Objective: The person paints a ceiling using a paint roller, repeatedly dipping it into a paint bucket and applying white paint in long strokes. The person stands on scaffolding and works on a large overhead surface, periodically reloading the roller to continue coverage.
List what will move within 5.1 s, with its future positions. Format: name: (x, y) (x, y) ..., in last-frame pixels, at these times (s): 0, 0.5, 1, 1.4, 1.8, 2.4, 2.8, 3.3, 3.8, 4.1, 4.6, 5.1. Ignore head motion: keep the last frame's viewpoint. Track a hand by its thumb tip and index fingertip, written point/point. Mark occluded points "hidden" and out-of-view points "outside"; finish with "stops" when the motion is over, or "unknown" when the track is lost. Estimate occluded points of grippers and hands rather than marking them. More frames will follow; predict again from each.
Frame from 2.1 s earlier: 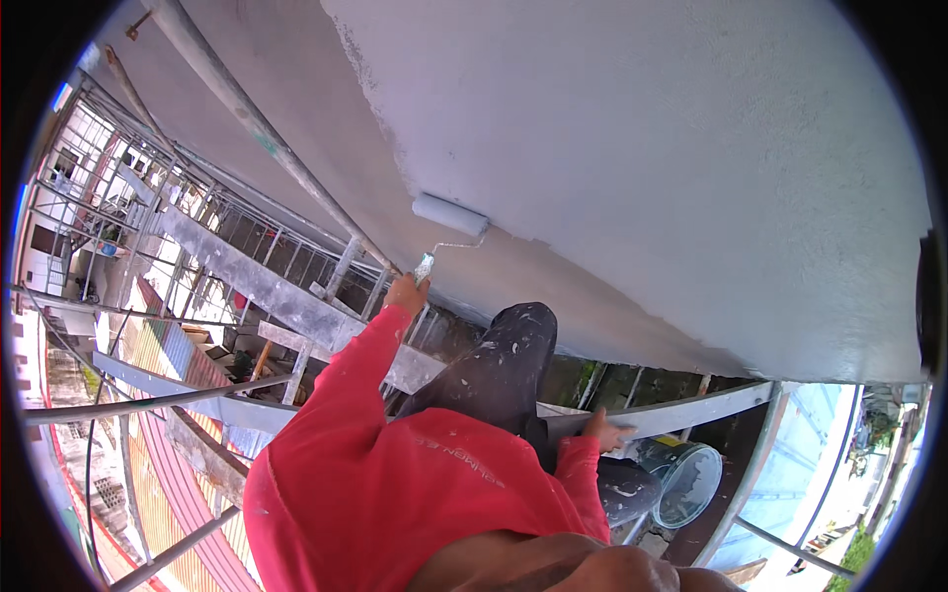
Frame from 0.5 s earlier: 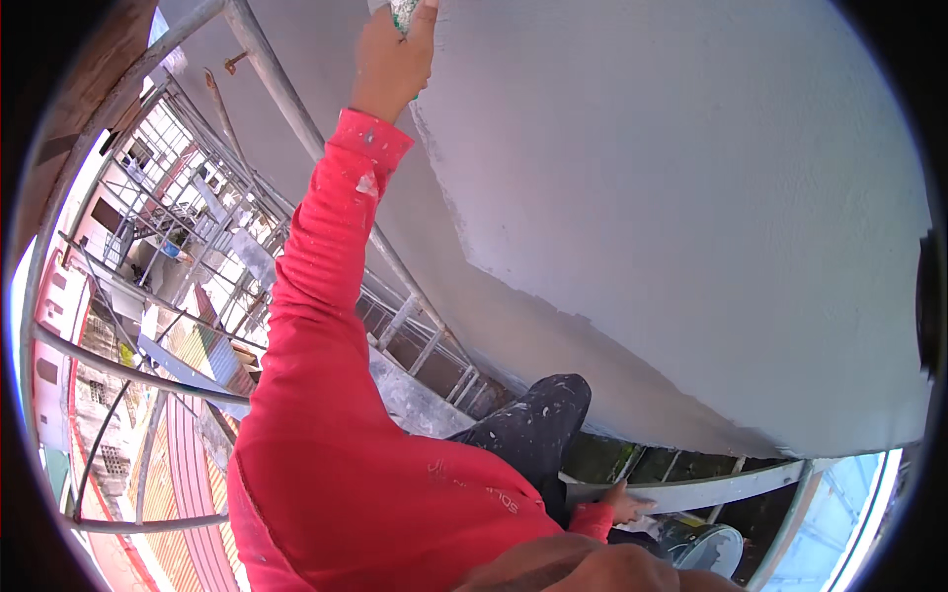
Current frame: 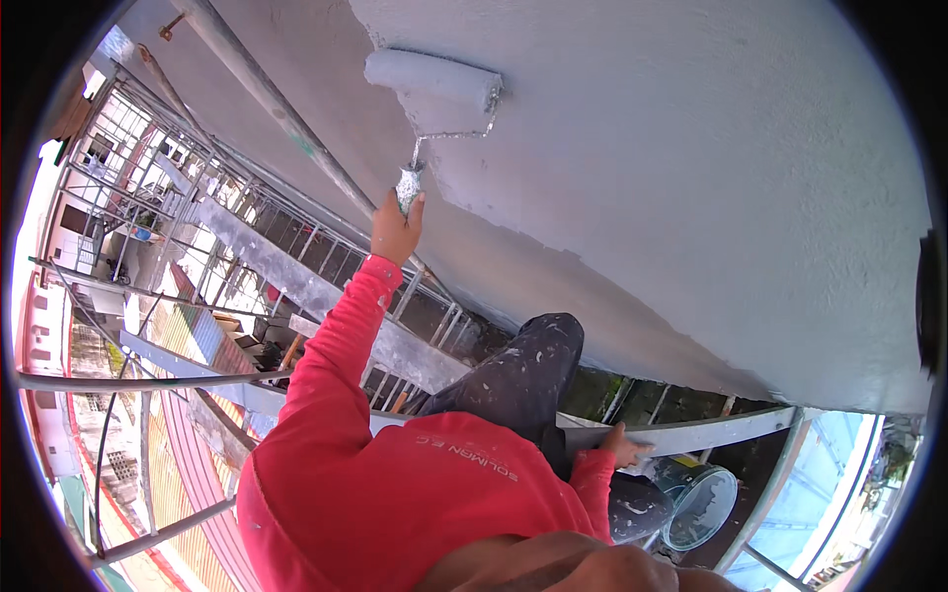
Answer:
paint roller with green handle: (422, 136) (435, 207) (421, 165) (427, 160) (452, 236) (451, 237) (446, 232) (450, 239) (440, 222) (439, 236) (417, 193) (345, 29)
left hand: (423, 194)/(405, 196) (424, 254)/(403, 254) (417, 225)/(401, 228) (426, 218)/(410, 221) (442, 274)/(424, 276) (440, 272)/(423, 277) (435, 267)/(416, 274) (438, 271)/(421, 275) (427, 264)/(409, 268) (431, 263)/(413, 266) (403, 241)/(387, 247) (340, 105)/(330, 129)

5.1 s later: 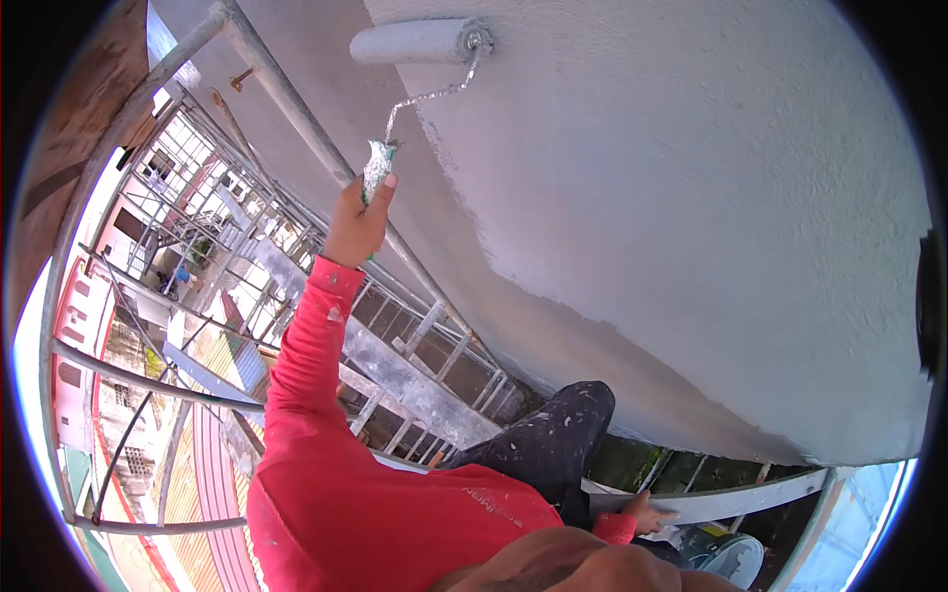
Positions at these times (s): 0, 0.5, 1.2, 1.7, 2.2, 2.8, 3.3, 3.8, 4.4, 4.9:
paint roller with green handle: (397, 107) outside outside (417, 169) (475, 277) (487, 298) (439, 226) (335, 54) outside (380, 106)
left hand: (393, 178)/(385, 198) outside outside/(311, 12) (417, 243)/(410, 243) (452, 326)/(450, 316) (460, 339)/(458, 330) (414, 288)/(410, 277) (338, 146)/(330, 145) outside (384, 188)/(379, 189)

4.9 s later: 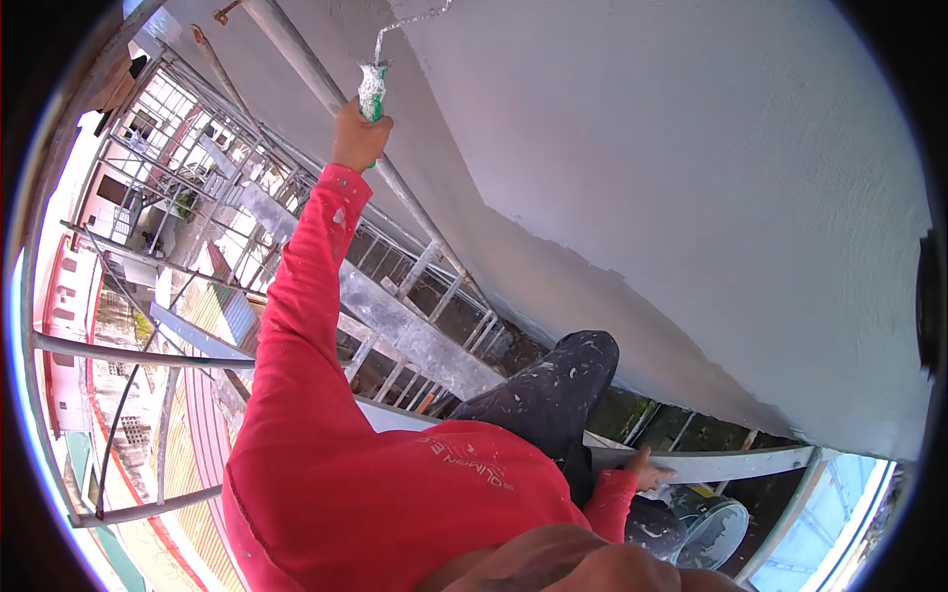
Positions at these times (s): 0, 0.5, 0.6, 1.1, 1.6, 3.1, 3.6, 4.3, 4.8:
paint roller with green handle: (382, 33) (461, 201) (463, 213) (480, 235) (477, 233) outside outside (534, 239) (535, 276)
left hand: (384, 120)/(378, 122) (443, 252)/(440, 242) (443, 261)/(440, 251) (458, 275)/(450, 265) (462, 274)/(449, 265) (486, 39)/(476, 38) (522, 45)/(508, 48) (514, 296)/(506, 284) (511, 324)/(507, 316)

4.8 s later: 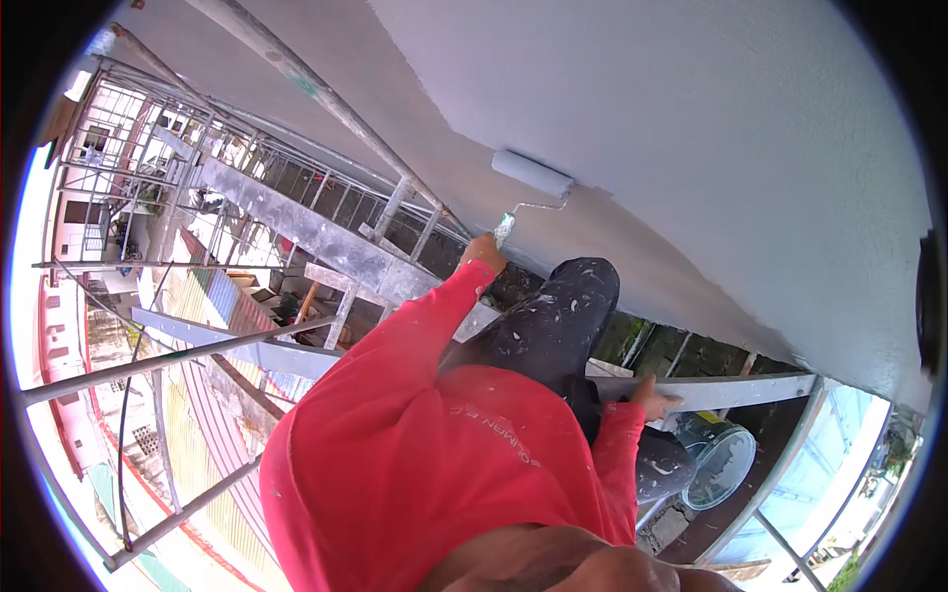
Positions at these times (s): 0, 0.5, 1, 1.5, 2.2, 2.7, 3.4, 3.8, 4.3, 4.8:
paint roller with green handle: (520, 203) (569, 260) (728, 418) (733, 496) (707, 468) stops
left hand: (498, 255)/(493, 247) (523, 303)/(510, 292) (670, 446)/(686, 425) (653, 415)/(684, 396) (636, 408)/(670, 394) stops
right hand: (652, 377)/(685, 404) (665, 376)/(680, 380) (639, 422)/(666, 415) (702, 498)/(701, 495) (707, 475)/(702, 475) (704, 480)/(700, 477) stops

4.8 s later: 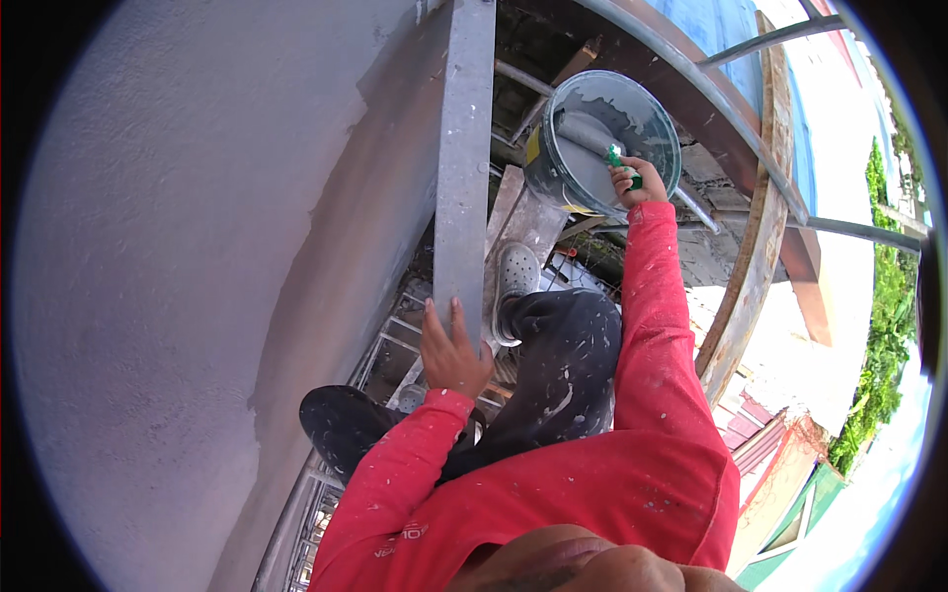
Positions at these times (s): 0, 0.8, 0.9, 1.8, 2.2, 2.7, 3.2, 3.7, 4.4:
paint roller with green handle: (606, 147) (632, 173) (634, 173) (726, 227) (221, 478) outside outside hidden hidden
left hand: (476, 340)/(452, 300) (479, 333)/(453, 290) (479, 332)/(453, 289) (447, 433)/(420, 393) (347, 550)/(303, 525) outside outside outside unknown
right hand: (621, 157)/(613, 164) (620, 239)/(635, 232) (619, 239)/(634, 234) (623, 341)/(598, 338) (357, 562)/(306, 490) (299, 579)/(273, 546) (356, 440)/(358, 427) (446, 352)/(438, 324) (448, 349)/(443, 316)

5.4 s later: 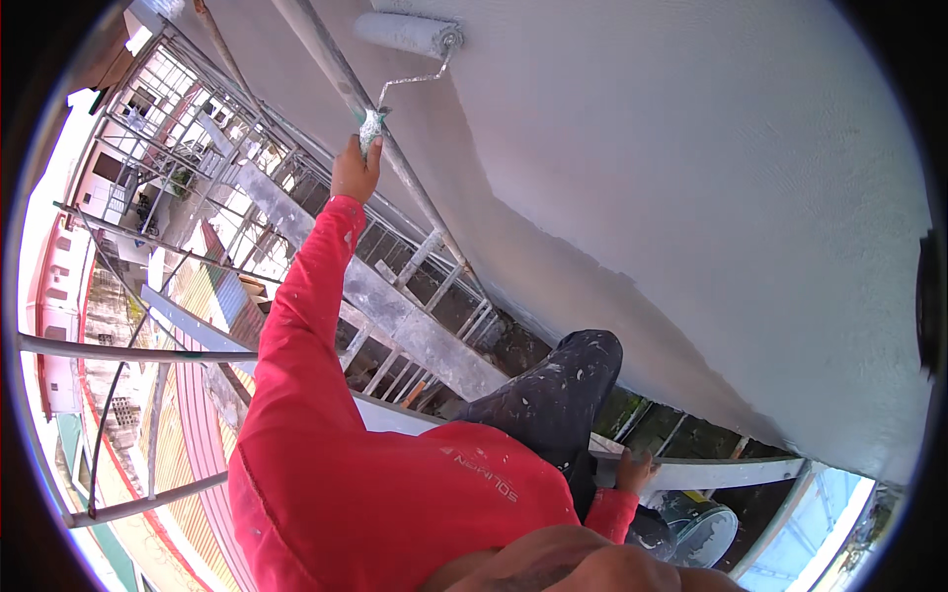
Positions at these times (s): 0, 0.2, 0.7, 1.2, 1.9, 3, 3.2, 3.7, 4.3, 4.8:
paint roller with green handle: (388, 84) (406, 130) (438, 194) (434, 185) (341, 19) outside outside (399, 58) (440, 188) (439, 188)
left hand: (375, 137)/(359, 146) (390, 179)/(370, 181) (417, 222)/(400, 220) (410, 213)/(392, 215) (324, 81)/(305, 98) unknown
right hand: (624, 450)/(647, 446) (626, 453)/(647, 448) (635, 467)/(651, 469) (630, 470)/(646, 471) (621, 442)/(635, 444) (616, 444)/(627, 444) unknown

